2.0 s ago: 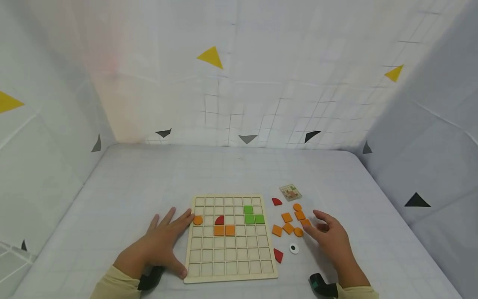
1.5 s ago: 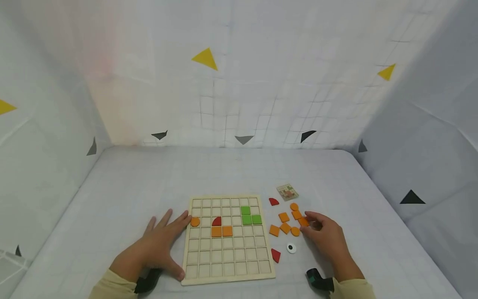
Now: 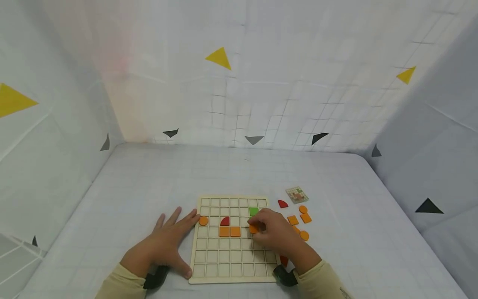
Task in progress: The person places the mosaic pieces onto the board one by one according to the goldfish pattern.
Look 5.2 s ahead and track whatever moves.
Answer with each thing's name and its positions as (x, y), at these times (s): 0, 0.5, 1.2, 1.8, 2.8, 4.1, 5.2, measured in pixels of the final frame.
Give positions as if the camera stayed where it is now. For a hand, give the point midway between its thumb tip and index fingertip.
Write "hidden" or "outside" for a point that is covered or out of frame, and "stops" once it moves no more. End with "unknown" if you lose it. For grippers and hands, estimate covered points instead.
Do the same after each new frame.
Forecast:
orange round tile: (304, 236) (304, 236) (304, 236) hidden (302, 235) (299, 234) (206, 248)
right hand: (258, 230) (248, 234) (253, 231) (296, 224) (293, 232) (299, 235) (207, 252)

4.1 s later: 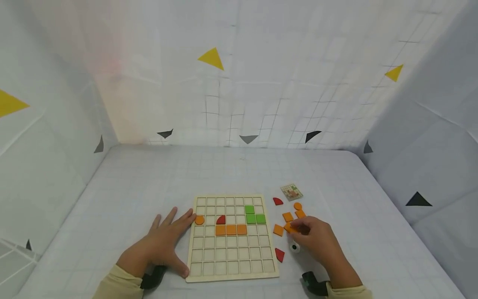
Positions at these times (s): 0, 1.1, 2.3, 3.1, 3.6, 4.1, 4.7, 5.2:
orange round tile: (294, 230) (202, 247) (197, 241) stops
white round eye tile: (294, 248) (294, 248) (294, 248) (294, 247) (294, 247) (294, 248) (242, 243) (222, 241)
right hand: (294, 231) (203, 250) (224, 245) (296, 236) (295, 249) (293, 247) (242, 243) (221, 246)

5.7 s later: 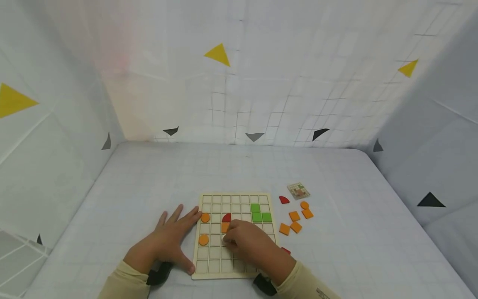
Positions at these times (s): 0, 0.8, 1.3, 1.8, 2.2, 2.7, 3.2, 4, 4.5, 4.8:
orange square tile: (296, 227) (296, 227) (296, 227) (296, 226) (294, 226) (271, 227) (242, 238) (237, 242) stops
right hand: (230, 247) (275, 229) (298, 226) (302, 225) (298, 225) (275, 227) (247, 240) (242, 245) (284, 225) (285, 229)

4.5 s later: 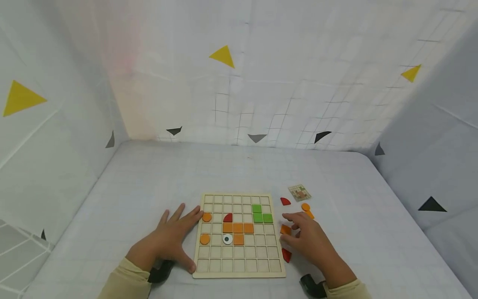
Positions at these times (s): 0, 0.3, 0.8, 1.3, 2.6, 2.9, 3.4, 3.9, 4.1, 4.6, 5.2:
orange square tile: (285, 230) (286, 230) (287, 234) (287, 233) (249, 240) stops
right hand: (285, 226) (286, 230) (286, 239) (287, 236) (250, 243) (249, 245) (256, 238) (281, 227) (295, 224) (311, 220) (313, 219)

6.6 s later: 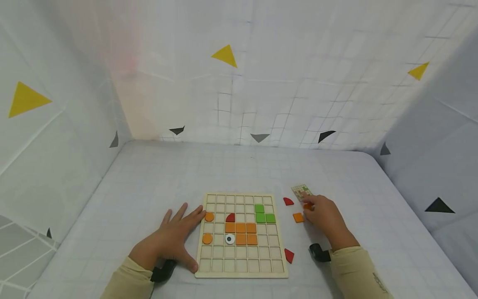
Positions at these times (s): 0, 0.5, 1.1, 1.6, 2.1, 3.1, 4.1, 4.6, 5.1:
orange round tile: (307, 206) (271, 220) (221, 248) (217, 253) stops
red quarter-circle tile: (289, 255) (289, 255) (289, 255) (289, 255) (289, 255) (289, 253) (259, 249) (232, 253) (230, 251)
right hand: (308, 208) (274, 222) (221, 250) (219, 258) (237, 248) (292, 256) (262, 254) (232, 257) (231, 254)

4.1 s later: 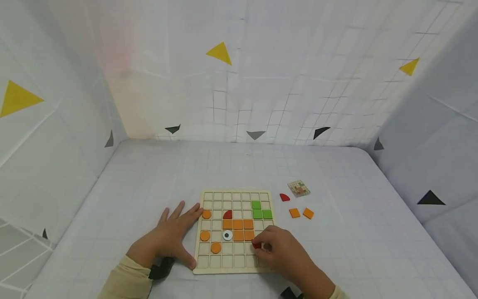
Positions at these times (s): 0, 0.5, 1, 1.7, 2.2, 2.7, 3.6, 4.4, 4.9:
red quarter-circle tile: (256, 245) (229, 249) stops
orange square tile: (308, 213) (308, 213) (308, 213) (308, 213) (308, 213) (308, 213) (290, 216) (240, 244) (239, 248)
right hand: (259, 250) (230, 254) (228, 250) (261, 229) (299, 212) (311, 212) (289, 217) (240, 248) (240, 254)

